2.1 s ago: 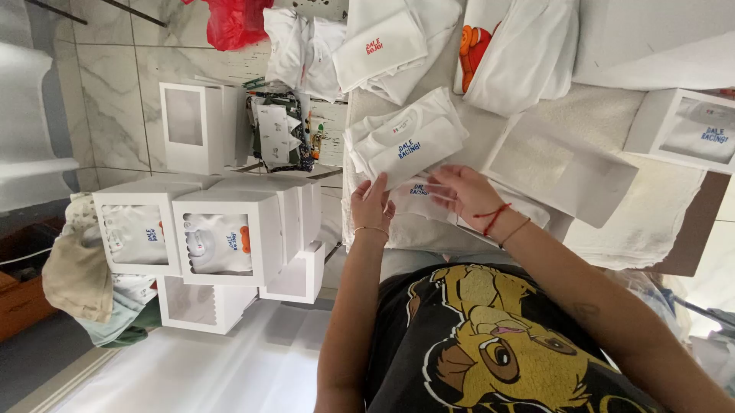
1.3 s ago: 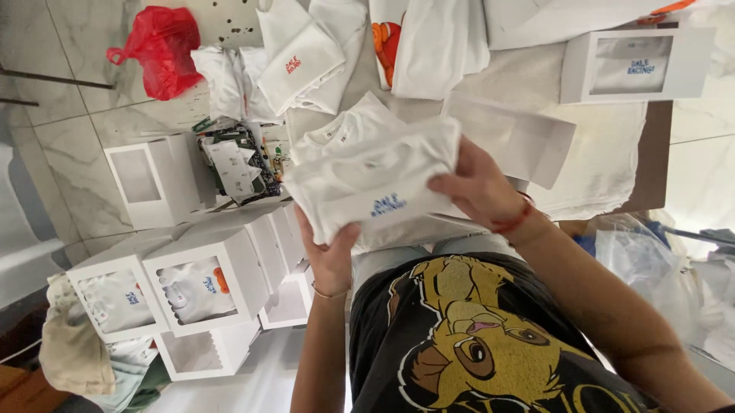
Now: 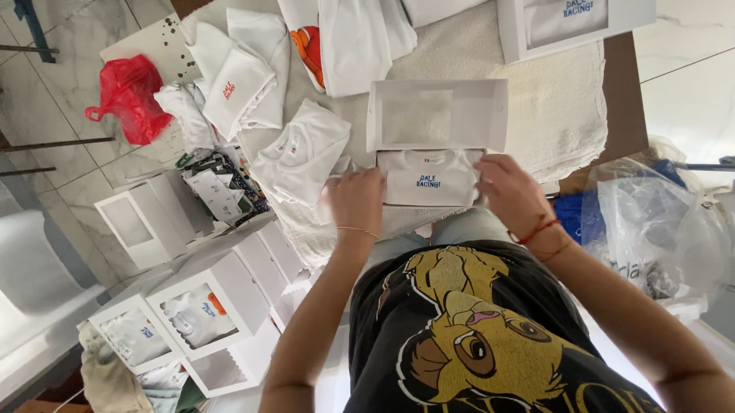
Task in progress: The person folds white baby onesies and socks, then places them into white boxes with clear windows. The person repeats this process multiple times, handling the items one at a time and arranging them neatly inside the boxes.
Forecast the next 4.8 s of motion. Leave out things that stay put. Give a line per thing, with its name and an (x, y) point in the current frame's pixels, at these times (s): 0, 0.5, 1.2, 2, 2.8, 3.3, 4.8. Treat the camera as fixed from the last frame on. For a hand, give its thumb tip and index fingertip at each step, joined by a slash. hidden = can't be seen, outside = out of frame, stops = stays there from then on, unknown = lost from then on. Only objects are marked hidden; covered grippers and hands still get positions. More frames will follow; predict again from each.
white window box: (434, 147) (433, 178) (444, 180) (586, 1) stops
white window box: (136, 227) (136, 227) (136, 227) (136, 227) (136, 227) (124, 228) (423, 190)
folded white onesie with blue-lettered bib: (428, 178) (433, 179) (439, 180) (581, 4) stops
left hand: (384, 184)/(378, 184) (368, 202)/(385, 157) (416, 196)/(398, 185) (530, 90)/(496, 72) (244, 214)/(214, 210) (146, 238)/(85, 253) (413, 288)/(359, 183)
right hand: (474, 181)/(471, 172) (494, 188)/(481, 166) (496, 191)/(494, 182) (718, 25)/(697, 22) (256, 192)/(250, 164) (262, 225)/(263, 198) (444, 198)/(434, 144)

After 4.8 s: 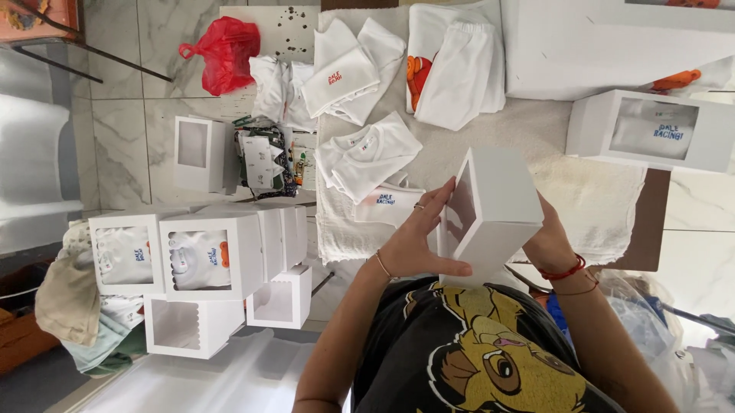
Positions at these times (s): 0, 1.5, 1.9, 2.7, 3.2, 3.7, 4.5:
white window box: (488, 212) (518, 200) (507, 183) (526, 144) stops
white baby pants: (462, 75) (462, 75) (462, 76) (482, 180) (485, 199) (480, 198) (481, 206)
left hand: (470, 279)/(452, 179) (467, 225)/(453, 172) (441, 84)/(424, 61) (463, 194)/(464, 163) (478, 202)/(489, 203) (488, 200)/(483, 207) (498, 214)/(474, 226)
right hand: (504, 226)/(508, 181) (529, 251)/(524, 253) (497, 235)/(489, 238) (527, 184)/(525, 167) (536, 175)/(513, 178) (518, 193)/(518, 183) (535, 190)/(534, 196)

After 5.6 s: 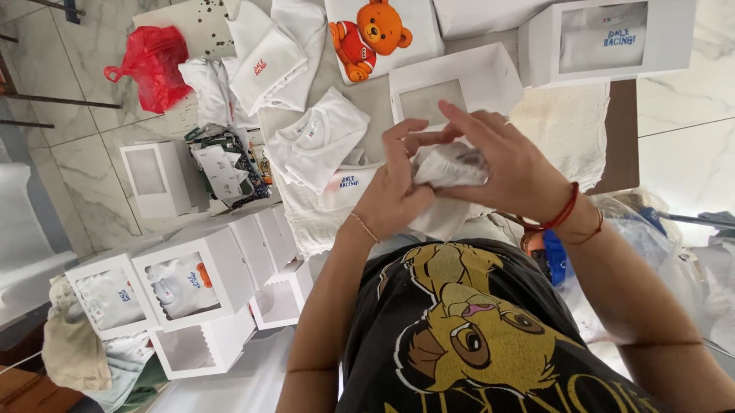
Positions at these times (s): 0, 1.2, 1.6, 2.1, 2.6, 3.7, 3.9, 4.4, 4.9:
white baby pants: (448, 178) (470, 162) (473, 157) (484, 158) (484, 158) hidden hidden hidden hidden
folded white wrap onesie: (322, 138) (322, 138) (322, 138) (316, 143) (319, 149) (478, 156) (480, 154) (461, 160) (461, 160)
left hand: (429, 188)/(423, 126) (429, 168)/(434, 170) (447, 177)/(447, 169) (306, 183)/(289, 184) (311, 179)/(304, 190) (437, 171)/(441, 163) (447, 169)/(451, 159) (388, 183)/(389, 185) (323, 201)/(313, 201)
right hand: (434, 185)/(441, 106) (513, 152)/(536, 152) (488, 168)/(497, 144) (378, 162)/(375, 147) (332, 133)/(353, 125) (512, 151)/(519, 137) (510, 148)/(524, 131) (484, 159)/(476, 148) (375, 183)/(375, 169)

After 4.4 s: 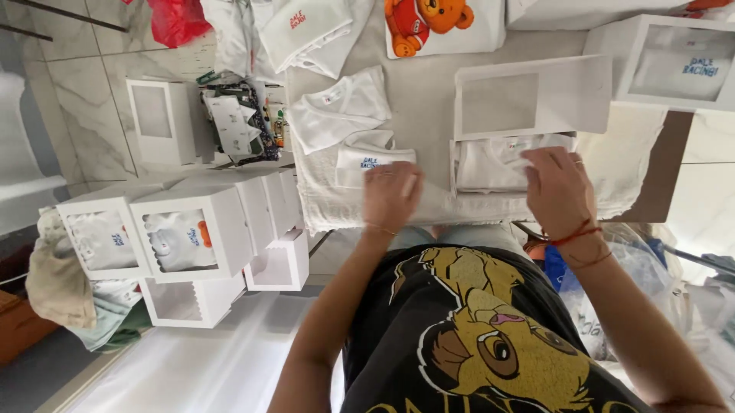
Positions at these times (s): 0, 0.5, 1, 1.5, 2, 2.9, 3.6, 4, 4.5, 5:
white window box: (526, 120) (526, 120) (526, 120) (526, 120) (526, 120) (526, 120) (526, 120) (526, 120) (519, 126) (514, 167)
white bib with blue lettering: (373, 164) (372, 163) (363, 148) (355, 146) (372, 175) (370, 167) (510, 165) (516, 161) (527, 169) (520, 170)
left hand: (420, 175)/(420, 176) (344, 179)/(334, 178) (338, 189)/(332, 173) (332, 171)/(321, 167) (357, 207)/(356, 206) (359, 196)/(355, 182) (475, 173)/(484, 159) (506, 224)/(511, 163) (476, 135)/(468, 92) (472, 185)/(490, 177)
right hand: (527, 167)/(521, 154) (401, 169)/(404, 155) (397, 162)/(398, 148) (378, 156)/(383, 147) (391, 199)/(397, 201) (404, 191)/(401, 183) (533, 162)/(544, 150) (515, 198)/(528, 156) (594, 135)/(609, 102) (607, 186)/(589, 169)

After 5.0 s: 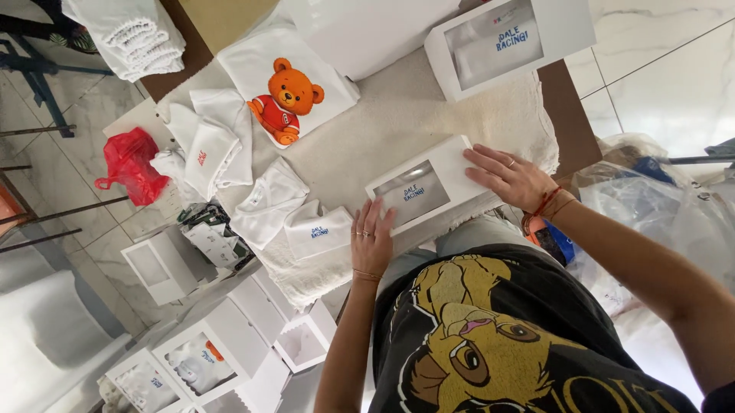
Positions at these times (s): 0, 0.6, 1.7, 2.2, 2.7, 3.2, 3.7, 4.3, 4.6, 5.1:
white window box: (425, 184) (449, 173) (476, 48) stops
white window box: (158, 268) (158, 268) (158, 268) (159, 263) (239, 268) (349, 249) (375, 243) (356, 241) (363, 231) (381, 235)
white bib with blue lettering: (413, 194) (437, 179) hidden hidden hidden (456, 81) stops
left hand: (385, 222)/(394, 210) (418, 221)/(392, 192) (234, 269)/(223, 260) (159, 272)/(115, 292) (203, 309)/(174, 281) (311, 310)/(285, 259) (341, 338)/(292, 275) (311, 341)/(221, 307) (291, 325)/(247, 308) (306, 342)/(229, 346)
right hand: (490, 174)/(464, 169) (517, 175)/(518, 146) (239, 307)/(210, 287) (225, 289)/(210, 273) (210, 280)/(198, 268) (343, 283)/(323, 253) (375, 262)/(362, 235) (412, 258)/(399, 251) (398, 285)/(397, 237) (417, 280)/(439, 240)

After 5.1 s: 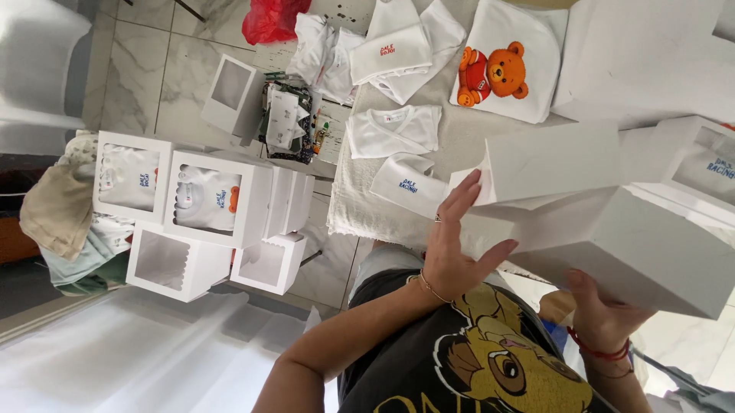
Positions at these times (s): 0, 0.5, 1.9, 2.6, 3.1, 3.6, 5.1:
white window box: (580, 218) (561, 164) (500, 163) stops
white baby pants: hidden hidden hidden outside (390, 139) (405, 154) (397, 167)
left hand: (514, 240)/(475, 188) (503, 196)/(503, 156) (414, 68)/(418, 24) (414, 51)/(416, 28) (392, 143)/(373, 131) (406, 185)/(399, 178) (394, 183)/(364, 130)
right hand: (578, 272)/(645, 255) (533, 254)/(524, 256) (436, 52)/(435, 39) outside (394, 149)/(401, 139) (413, 178)/(424, 163) (400, 161)/(413, 149)

